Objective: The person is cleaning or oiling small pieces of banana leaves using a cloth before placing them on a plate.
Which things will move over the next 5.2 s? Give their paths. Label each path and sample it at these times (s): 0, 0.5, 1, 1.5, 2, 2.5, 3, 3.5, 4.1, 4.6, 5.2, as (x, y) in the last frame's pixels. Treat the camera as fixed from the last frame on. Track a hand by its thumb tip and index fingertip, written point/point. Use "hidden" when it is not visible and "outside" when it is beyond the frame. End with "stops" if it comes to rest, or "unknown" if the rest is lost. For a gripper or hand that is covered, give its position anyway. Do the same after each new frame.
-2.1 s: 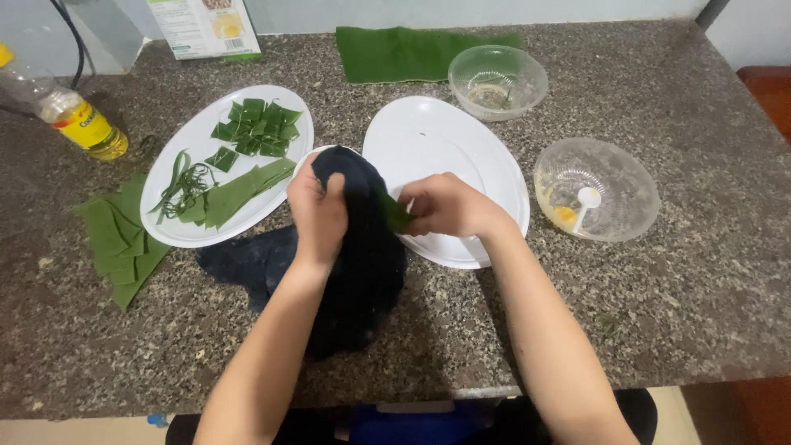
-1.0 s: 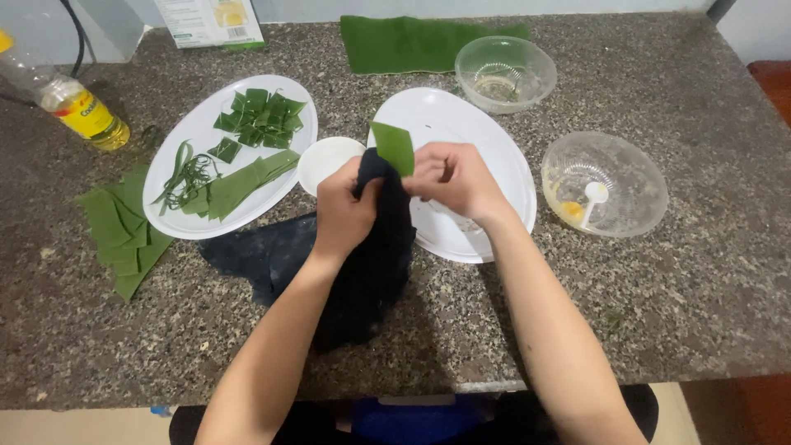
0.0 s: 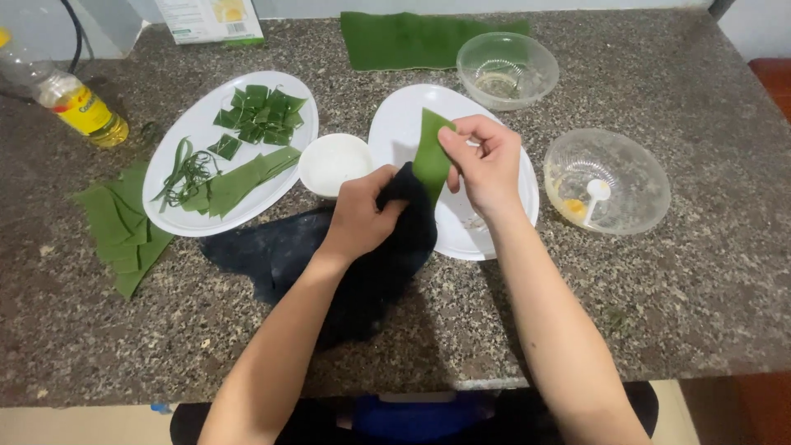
green banana leaf strip: (431, 156) (489, 86) (388, 130) (380, 148) (392, 174) (396, 149) (400, 152) (387, 152) (415, 137) (393, 123) (393, 142)
dark navy cloth: (358, 266) (352, 263) (358, 260) (358, 257) (355, 249) (352, 246) (351, 263) (357, 257) (351, 246) (359, 264) (352, 260)
left hand: (407, 189)/(406, 192) (396, 181)/(402, 178) (385, 164)/(397, 172) (359, 163)/(368, 177) (344, 156)/(354, 172) (332, 146)/(347, 147) (385, 177)/(388, 179) (359, 169)/(366, 178) (318, 152)/(333, 157) (382, 177)/(398, 182) (370, 168)/(364, 191)
right hand: (445, 130)/(443, 134) (517, 99)/(514, 105) (400, 170)/(404, 153) (397, 197)/(394, 180) (398, 222)/(390, 206) (393, 197)/(387, 186) (402, 198)/(397, 203) (405, 199)/(405, 205) (429, 168)/(433, 183) (399, 172)/(410, 192) (401, 189)/(397, 175)

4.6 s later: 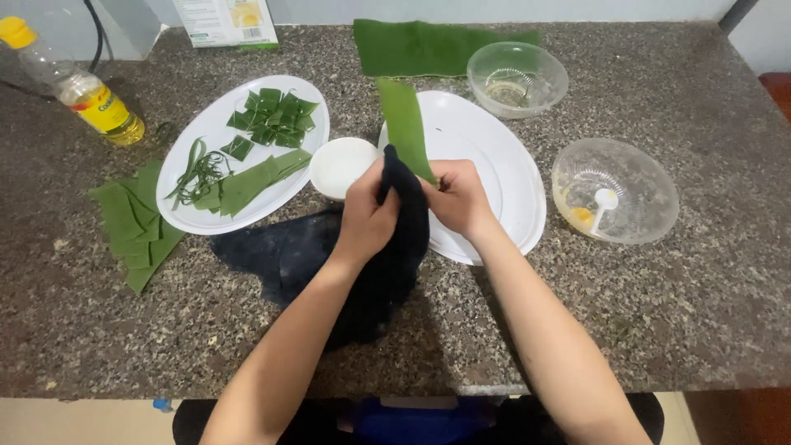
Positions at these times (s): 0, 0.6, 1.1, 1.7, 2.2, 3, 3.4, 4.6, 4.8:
green banana leaf strip: (404, 129) (404, 147) (432, 189) (425, 178) (422, 181) (443, 151) (410, 160) (409, 197) (410, 199)
dark navy cloth: (367, 266) (361, 261) (358, 268) (360, 260) (362, 263) (372, 244) (364, 268) (362, 263) (364, 259)
left hand: (393, 181)/(409, 186) (381, 172)/(374, 194) (398, 204)/(407, 191) (382, 164)/(387, 174) (395, 178)/(396, 180) (388, 183)/(402, 165) (404, 215)/(396, 143) (372, 177)/(382, 193) (353, 180)/(374, 179)
right hand: (409, 176)/(419, 196) (411, 193)/(407, 179) (423, 189)/(421, 178) (448, 178)/(449, 176) (425, 189)/(426, 182) (446, 175)/(444, 169) (415, 195)/(414, 187) (403, 211)/(408, 209) (406, 203)/(412, 206)

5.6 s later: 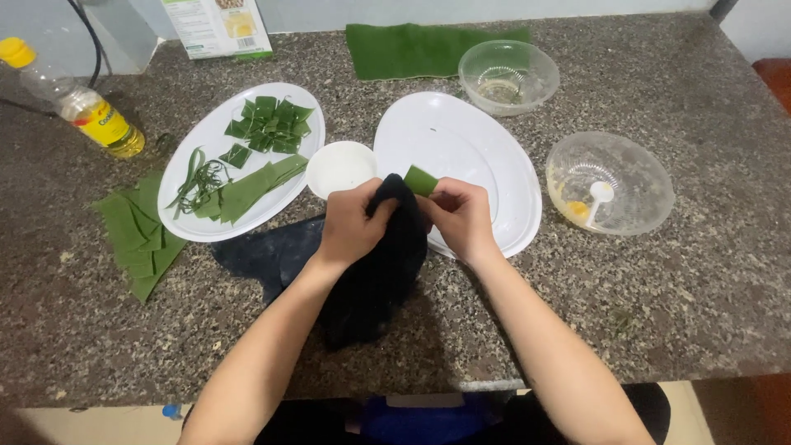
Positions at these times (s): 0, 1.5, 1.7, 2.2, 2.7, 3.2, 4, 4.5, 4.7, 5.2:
green banana leaf strip: (419, 182) (437, 182) (461, 154) (405, 156) (410, 179) (398, 172) (394, 185) (394, 192) (397, 183) (418, 193)
left hand: (394, 190)/(387, 206) (404, 211)/(400, 201) (398, 209)/(393, 198) (403, 200)/(407, 187) (401, 199)/(408, 195) (382, 194)/(386, 204) (369, 187)/(381, 190) (358, 185)/(370, 185) (371, 182)/(379, 179) (377, 199)/(397, 195)
right hand: (412, 199)/(415, 196) (449, 168)/(450, 168) (492, 150)/(486, 156) (431, 179)/(442, 183) (412, 194)/(427, 188) (403, 215)/(407, 199) (403, 230)/(402, 208) (404, 236)/(400, 211) (400, 227)/(396, 203) (422, 192)/(426, 190)

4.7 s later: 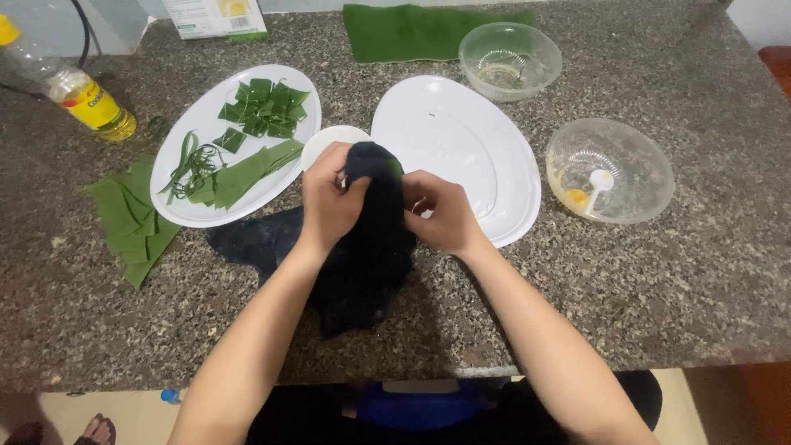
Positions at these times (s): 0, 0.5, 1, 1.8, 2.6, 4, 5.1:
green banana leaf strip: (394, 167) (416, 178) (425, 169) (405, 164) (402, 182) (426, 175) (414, 177)
left hand: (367, 166)/(375, 163) (374, 183)/(394, 179) (387, 183)/(400, 172) (353, 165)/(367, 162) (352, 168)/(373, 156) (381, 177)/(392, 173) (383, 185)/(400, 178)
right hand: (397, 212)/(393, 188) (420, 177)/(423, 175) (412, 178)/(421, 168) (422, 172)/(431, 170) (408, 186)/(411, 175) (428, 167)/(434, 163) (396, 188)/(397, 176)

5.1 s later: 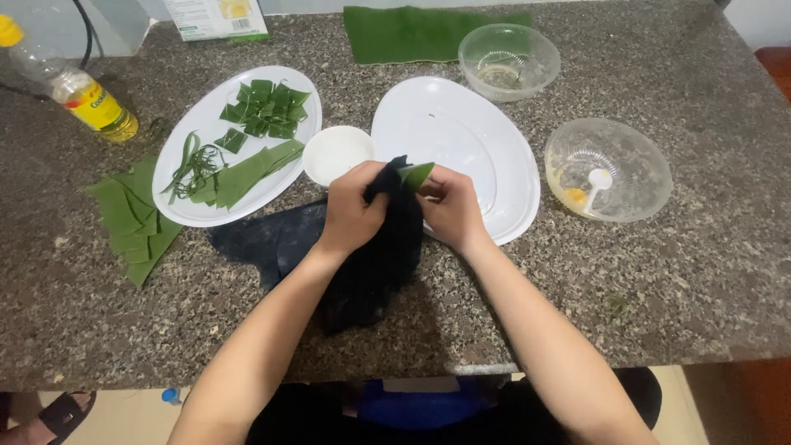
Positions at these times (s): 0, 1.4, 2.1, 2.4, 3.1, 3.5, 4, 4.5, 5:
green banana leaf strip: (415, 176) (425, 172) (433, 139) (407, 137) (404, 160) (399, 164) (401, 176) (439, 181) (408, 212)
dark navy cloth: (360, 257) (361, 260) (357, 250) (362, 259) (364, 259) (359, 257) (356, 252) (343, 277) (348, 259)
left hand: (384, 183)/(401, 176) (397, 196)/(398, 190) (376, 159)/(386, 175) (396, 170)/(414, 170) (385, 190)/(393, 194) (376, 188)/(381, 199) (375, 175)/(387, 181) (391, 259)/(421, 241) (387, 196)/(411, 191)
right hand: (397, 186)/(398, 175) (443, 158)/(442, 152) (474, 146)/(467, 149) (433, 158)/(435, 162) (395, 200)/(408, 183) (395, 209)/(404, 186) (396, 207)/(405, 186) (441, 163)/(447, 160) (406, 189)/(404, 188)

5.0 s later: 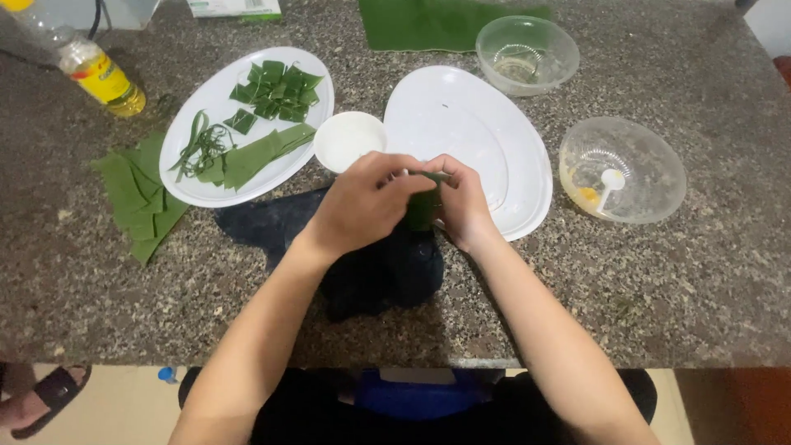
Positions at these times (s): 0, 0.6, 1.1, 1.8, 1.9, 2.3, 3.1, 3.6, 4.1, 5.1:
green banana leaf strip: (423, 204) (430, 207) (404, 222) (394, 226) (394, 226) (395, 227) (392, 234) (392, 228) (391, 245) (425, 232)
small white bowl: (350, 141) (350, 141) (350, 141) (363, 139) (365, 140) (375, 115) (396, 65) stops
white oval plate with cut leaves: (247, 127) (247, 127) (247, 127) (247, 127) (247, 127) (247, 127) (247, 127) (247, 127) (251, 128) (317, 174)
left hand: (403, 186)/(429, 182) (413, 191)/(432, 184) (377, 184)/(396, 154) (387, 171)/(338, 106) (392, 170)/(340, 106) (406, 146)/(349, 89) (425, 84)/(368, 40) (358, 138)/(332, 116) (316, 153)/(313, 153) (399, 191)/(393, 195)
right hand: (420, 181)/(418, 179) (413, 183)/(414, 186) (410, 203)/(410, 191) (428, 213)/(410, 207) (428, 212)/(411, 207) (430, 210)/(414, 206) (425, 215)/(411, 209) (429, 216)/(416, 207) (417, 226)/(397, 214) (452, 221)/(433, 220)

